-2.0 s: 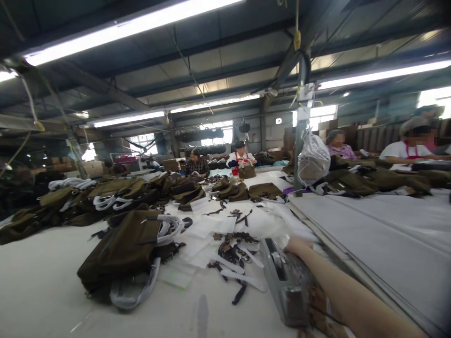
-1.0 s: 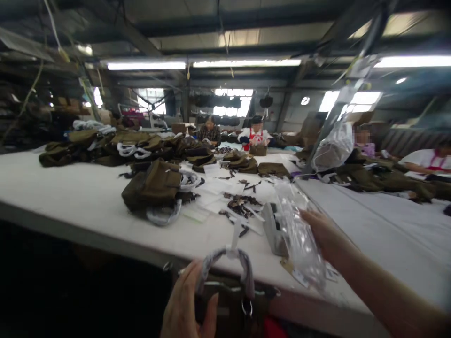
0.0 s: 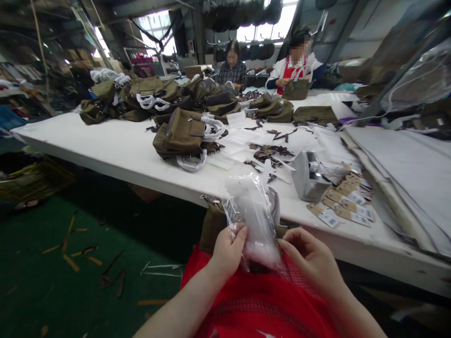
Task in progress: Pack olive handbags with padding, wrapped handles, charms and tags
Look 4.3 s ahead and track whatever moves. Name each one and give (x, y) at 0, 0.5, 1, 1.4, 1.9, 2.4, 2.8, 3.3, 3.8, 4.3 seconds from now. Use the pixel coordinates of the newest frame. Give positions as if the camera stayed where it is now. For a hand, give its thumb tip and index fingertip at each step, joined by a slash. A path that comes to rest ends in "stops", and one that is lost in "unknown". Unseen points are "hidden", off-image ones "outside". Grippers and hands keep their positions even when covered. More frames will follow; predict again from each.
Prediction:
clear plastic bag of tag fasteners: (252, 221) (261, 217) (279, 210) (275, 208) (268, 207) (269, 210) (271, 212) (269, 217) (269, 215) (273, 217)
left hand: (247, 227)/(252, 233) (284, 233)/(277, 229) (298, 213)/(292, 214) (291, 211)/(287, 214) (284, 210)/(283, 214) (288, 218)/(289, 220) (292, 218)/(293, 221) (295, 222)/(296, 223) (275, 207)/(280, 212) (278, 210)/(283, 216)
right hand: (279, 246)/(284, 250) (290, 264)/(286, 267) (324, 262)/(319, 259) (322, 254)/(324, 257) (310, 249)/(313, 239) (301, 255)/(298, 258) (308, 259)/(303, 258) (297, 257)/(301, 265) (316, 258)/(316, 259) (315, 258)/(315, 261)

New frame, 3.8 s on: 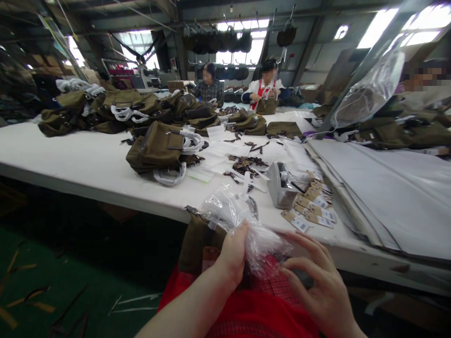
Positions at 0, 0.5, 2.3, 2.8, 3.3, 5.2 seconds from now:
clear plastic bag of tag fasteners: (243, 228) (245, 230) (266, 187) (282, 188) (328, 242) (262, 184)
left hand: (247, 219)/(253, 224) (249, 223)/(256, 227) (307, 191)/(295, 188) (305, 181)/(308, 183) (330, 229)/(342, 237) (282, 194)/(274, 192)

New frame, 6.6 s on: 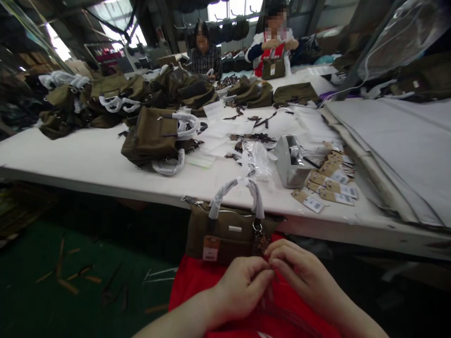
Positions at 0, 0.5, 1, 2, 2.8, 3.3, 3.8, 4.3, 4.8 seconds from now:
leopard-print charm: (261, 244) (261, 244) (261, 244) (235, 260) (239, 267) (239, 267) (248, 265) (254, 268) (252, 265)
thin clear plastic loop fastener: (270, 266) (263, 254) (269, 237) hidden (247, 257) (247, 256) (247, 254) hidden hidden
left hand: (274, 271)/(274, 290) (257, 255)/(269, 264) (248, 243)/(253, 243) (240, 252)/(239, 248) (238, 262)/(242, 257) (240, 263)/(242, 257) (247, 258)/(249, 262) (247, 253)/(248, 256) (244, 256)/(245, 263)
right hand: (273, 260)/(274, 273) (278, 254)/(277, 260) (279, 234)/(286, 240) (272, 263)/(282, 268) (252, 263)/(249, 263) (253, 261)/(249, 265) (252, 256)/(251, 256) (255, 258)/(256, 261) (255, 262)/(251, 253)

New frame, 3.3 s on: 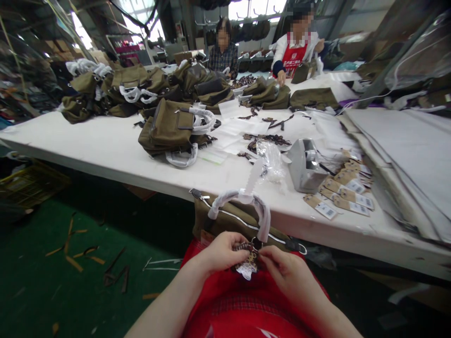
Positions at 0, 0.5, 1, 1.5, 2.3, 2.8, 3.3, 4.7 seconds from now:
leopard-print charm: (247, 262) (256, 261) (260, 265) (259, 262) (251, 267) (255, 267) (258, 256) hidden
thin clear plastic loop fastener: (257, 252) (257, 249) hidden hidden (256, 248) (256, 249) (260, 239) (265, 249)
left hand: (250, 256)/(252, 251) (257, 253)/(259, 257) (257, 249)/(257, 252) (255, 251)/(254, 257) (257, 241)/(255, 251) (256, 248)/(259, 252) (248, 234)/(254, 240) (261, 249)/(266, 249)
right hand: (263, 257)/(258, 260) (262, 251)/(261, 252) (266, 254)/(265, 257) (266, 258)/(261, 249) (260, 253)/(258, 261) (260, 254)/(258, 260) (267, 257)/(262, 245) (259, 255)/(258, 264)

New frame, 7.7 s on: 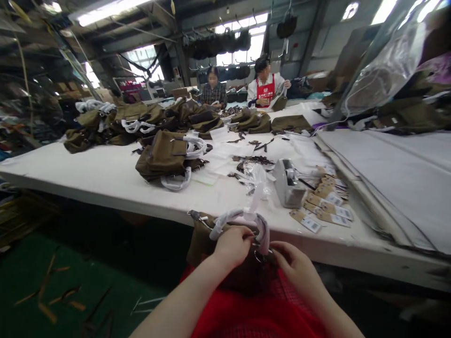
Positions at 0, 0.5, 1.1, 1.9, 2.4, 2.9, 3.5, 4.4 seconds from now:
olive handbag with wrapped handles: (236, 255) (236, 253) (235, 253) (232, 255) (231, 253) (222, 248) (229, 253) (232, 256)
left hand: (252, 239)/(256, 240) (266, 251)/(271, 253) (280, 258)/(275, 262) (278, 265)/(277, 268) unknown
right hand: (273, 251)/(268, 247) (290, 270)/(286, 276) (281, 256)/(281, 264) (276, 265)/(279, 280) (272, 267)/(275, 282) (264, 262)/(268, 273) (268, 261)/(266, 261) (273, 260)/(279, 241)

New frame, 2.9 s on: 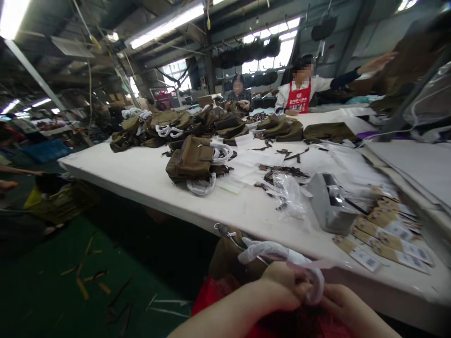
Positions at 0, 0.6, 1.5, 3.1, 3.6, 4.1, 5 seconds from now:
olive handbag with wrapped handles: (250, 268) (261, 277) (259, 278) (240, 242) (240, 242) (240, 242) (273, 273)
white tissue paper sheet: hidden hidden (245, 177) (250, 175) (249, 145) (248, 276) (245, 325)
left hand: (308, 290)/(311, 289) (218, 255)/(220, 278) (229, 266)/(224, 285) (251, 190)/(254, 178) (235, 143)/(236, 142) (206, 277)/(207, 259) (232, 277)/(238, 275)
right hand: (303, 297)/(308, 312) (314, 299)/(308, 298) (313, 296)/(321, 273) unknown

